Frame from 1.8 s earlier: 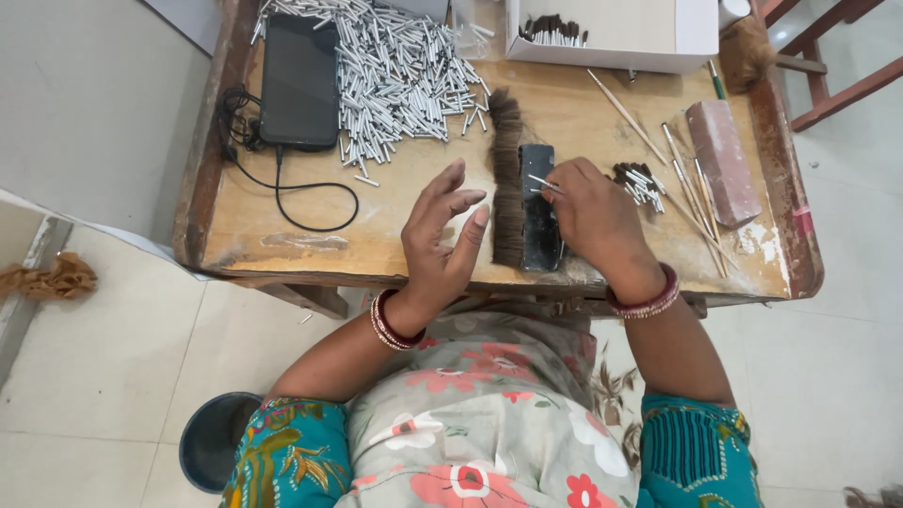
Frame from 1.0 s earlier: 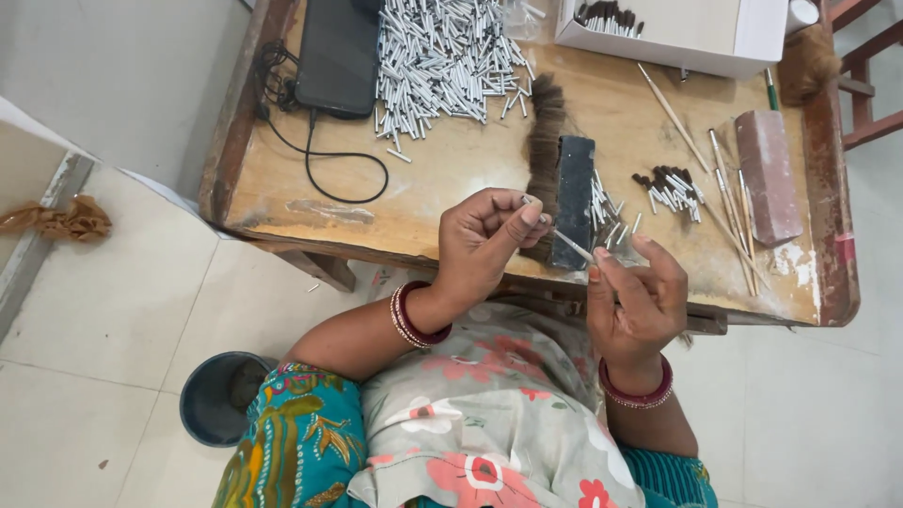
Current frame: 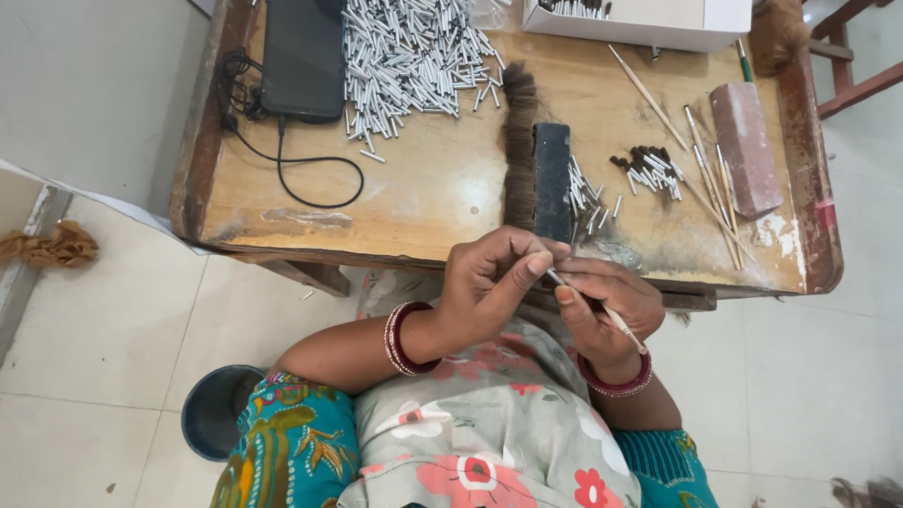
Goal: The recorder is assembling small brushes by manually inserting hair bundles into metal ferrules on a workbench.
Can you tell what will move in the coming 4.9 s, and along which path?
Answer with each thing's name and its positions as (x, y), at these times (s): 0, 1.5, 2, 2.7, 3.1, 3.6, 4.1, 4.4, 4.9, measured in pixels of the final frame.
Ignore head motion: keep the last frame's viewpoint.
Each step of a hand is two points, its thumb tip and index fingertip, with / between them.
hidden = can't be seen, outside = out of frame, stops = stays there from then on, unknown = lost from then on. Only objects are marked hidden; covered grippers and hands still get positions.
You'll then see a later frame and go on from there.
thin pale stick tool: (621, 325) (619, 163) (577, 283) (592, 287) (601, 289) (612, 315) (614, 231) (615, 195) (610, 265)
small thin pushing pin: hidden hidden (508, 257) (516, 210) hidden hidden hidden hidden (508, 236)
metal ferrule with hair tuft: hidden hidden (562, 246) (547, 240) (558, 259) (558, 273) hidden hidden hidden
left hand: (536, 259)/(547, 257) (502, 202)/(499, 185) (549, 255)/(556, 243) (519, 221)/(522, 218) (546, 260)/(550, 251) (538, 254)/(546, 253) (547, 247)/(549, 214) (506, 193)/(503, 171) (562, 258)/(564, 244)
right hand: (559, 284)/(567, 275) (605, 182)/(615, 178) (556, 254)/(590, 240) (563, 256)/(571, 243) (560, 269)/(571, 258) (563, 282)/(573, 274) (616, 216)/(622, 216) (608, 205)/(616, 198) (577, 254)/(586, 246)

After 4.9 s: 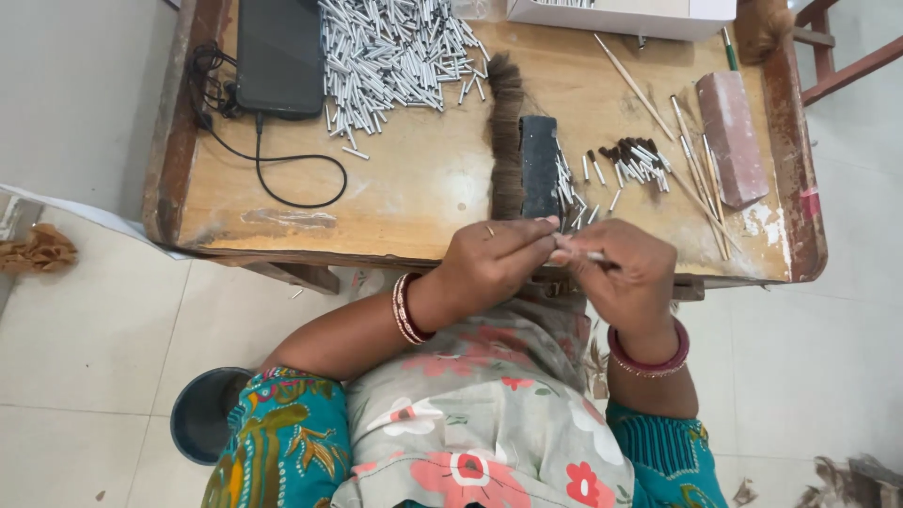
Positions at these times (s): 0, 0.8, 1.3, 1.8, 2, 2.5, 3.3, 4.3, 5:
thin pale stick tool: (595, 257) (564, 269) (564, 266) (563, 262) (574, 292) (590, 309) (620, 168) (584, 281) (569, 270)
small thin pushing pin: (491, 231) (494, 211) (495, 198) (471, 198) hidden hidden hidden hidden (495, 194)
metal ferrule with hair tuft: (562, 241) (531, 227) (531, 232) (538, 254) (530, 252) (535, 275) hidden hidden hidden
metal ferrule with hair tuft: hidden hidden hidden hidden hidden hidden hidden (533, 247) (527, 224)
left hand: (547, 251)/(548, 237) (524, 232)/(535, 232) (496, 212)/(501, 205) (487, 213)/(489, 211) (529, 263)/(523, 254) (512, 248)/(524, 253) (492, 191)/(488, 168) (525, 236)/(536, 241) (496, 205)/(501, 202)
right hand: (561, 247)/(570, 239) (542, 236)/(557, 235) (552, 245)/(557, 232) (535, 248)/(553, 232) (538, 266)/(547, 256) (543, 287)/(553, 276) (611, 177)/(621, 165) (532, 256)/(543, 250) (543, 238)/(547, 225)

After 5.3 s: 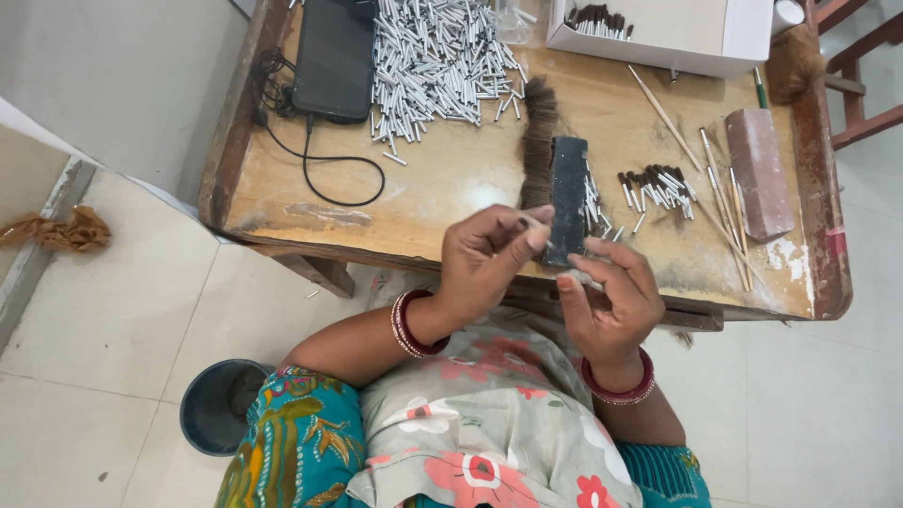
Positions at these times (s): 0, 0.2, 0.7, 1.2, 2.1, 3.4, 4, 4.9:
thin pale stick tool: (587, 281) (610, 310) (604, 323) (664, 194) hidden (619, 315) (651, 229) (733, 220)
small thin pushing pin: (529, 220) hidden hidden hidden hidden hidden hidden (495, 195)
metal ferrule with hair tuft: hidden hidden hidden hidden (580, 242) (570, 281) (631, 201) hidden
left hand: (529, 226)/(533, 222) (558, 278)/(563, 272) (553, 275)/(565, 259) (522, 194)/(516, 165) (557, 229)/(562, 224) (552, 261)/(560, 263) (550, 219)/(539, 175) (517, 203)/(517, 187)
right hand: (562, 265)/(581, 255) (572, 283)/(576, 273) (570, 287)/(580, 278) (656, 195)/(665, 194) (561, 253)/(611, 215) (576, 292)/(585, 286) (642, 216)/(648, 207) (720, 217)/(733, 197)

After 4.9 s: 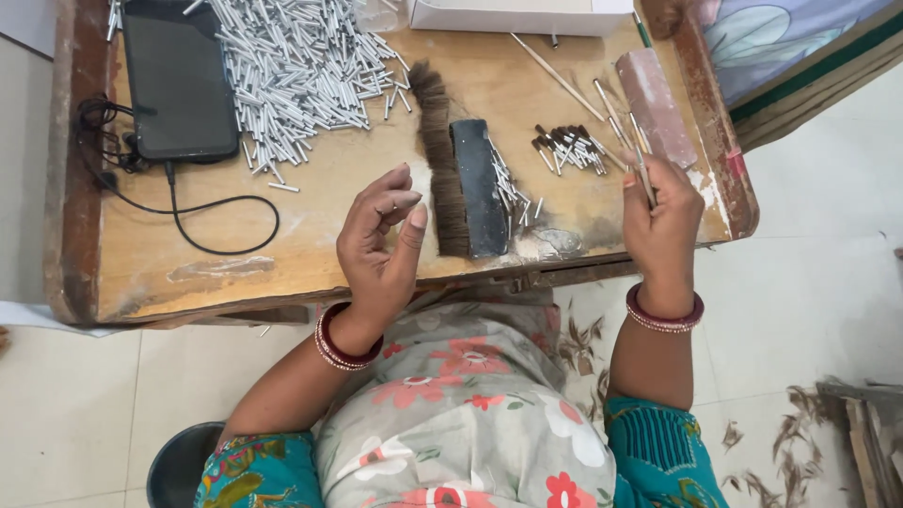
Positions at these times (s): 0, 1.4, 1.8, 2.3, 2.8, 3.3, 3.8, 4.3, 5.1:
thin pale stick tool: (643, 175) (638, 192) (641, 154) (549, 201) (596, 197) (568, 220) (538, 245) (506, 271) (521, 339)
small thin pushing pin: (394, 207) hidden hidden hidden hidden (411, 250) (435, 215) (423, 225) hidden
metal ferrule with hair tuft: hidden hidden hidden hidden (565, 203) (491, 259) (473, 240) (483, 266) (469, 266)
left hand: (419, 211)/(415, 194) (432, 209)/(429, 199) (431, 217)/(427, 210) (426, 213)/(424, 204) (425, 213)/(421, 201) (486, 267)/(482, 254) (440, 227)/(442, 221) (439, 237)/(443, 232) (473, 277)/(477, 276)
right hand: (631, 174)/(638, 152) (620, 201)/(629, 188) (630, 167)/(639, 168) (547, 209)/(543, 196) (569, 200)/(577, 195) (497, 271)/(509, 236) (492, 251)/(495, 238) (484, 264)/(498, 247) (488, 293)/(496, 288)

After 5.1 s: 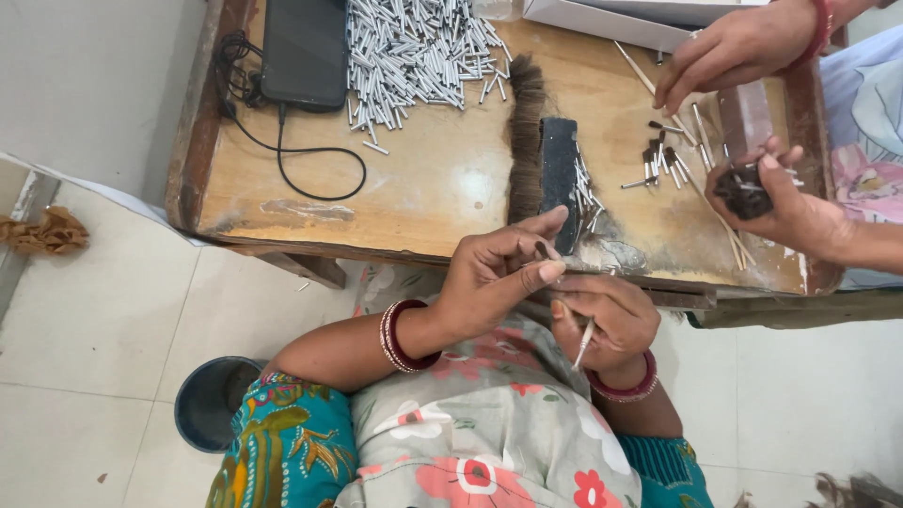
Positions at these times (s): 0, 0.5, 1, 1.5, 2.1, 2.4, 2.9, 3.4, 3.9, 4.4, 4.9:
thin pale stick tool: (584, 340) (631, 197) (645, 220) (619, 241) (584, 269) (609, 297) (597, 322) (661, 204) (630, 186) (596, 291) (589, 278)
metal ferrule with hair tuft: hidden hidden (599, 219) (560, 243) (559, 258) (564, 269) (556, 262) hidden hidden hidden hidden
left hand: (551, 269)/(554, 270) (482, 185)/(468, 165) (533, 203)/(537, 188) (529, 214)/(532, 211) (524, 225)/(529, 222) (544, 261)/(554, 254) (558, 273)/(564, 271) (501, 184)/(496, 152) (503, 186)/(500, 171) (558, 248)/(566, 241) (521, 218)/(522, 214)
right hand: (560, 289)/(569, 286) (619, 196)/(624, 188) (611, 201)/(642, 183) (575, 254)/(584, 240) (558, 255)/(578, 240) (568, 278)/(575, 268) (561, 286)/(575, 280) (648, 205)/(654, 200) (621, 198)/(631, 195) (568, 251)/(606, 247) (570, 254)/(576, 243)

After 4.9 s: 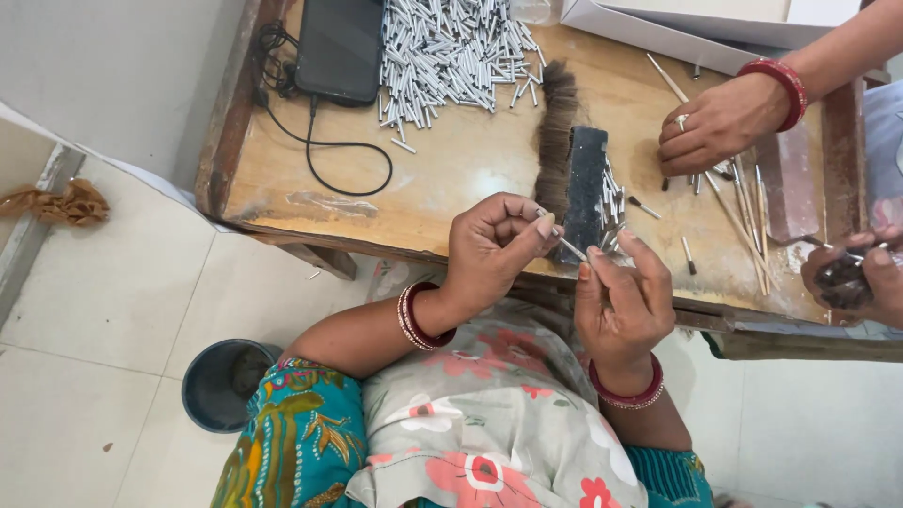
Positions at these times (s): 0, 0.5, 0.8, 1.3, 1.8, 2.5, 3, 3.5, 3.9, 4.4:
thin pale stick tool: (606, 286) (599, 273) (629, 314) (612, 326) (677, 228) (699, 174) (746, 148) (737, 126) (685, 159) (662, 165)
small thin pushing pin: (543, 213) (522, 213) hidden hidden hidden (500, 175) stops
metal ferrule with hair tuft: (573, 248) (575, 265) (581, 276) (569, 269) (669, 196) (663, 194) (693, 182) (693, 182) hidden hidden
left hand: (541, 223)/(541, 219) (540, 229)/(542, 225) (564, 272)/(571, 266) (561, 273)/(568, 267) (541, 203)/(538, 165) (522, 178)/(523, 168) (525, 184)/(526, 174) stops
right hand: (588, 262)/(595, 251) (577, 263)/(597, 250) (588, 288)/(597, 277) (576, 296)/(588, 291) (673, 223)/(678, 221) (679, 191)/(691, 192) (713, 173)/(726, 167) (743, 141)/(735, 132) (664, 163)/(674, 162) (644, 177)/(654, 181)

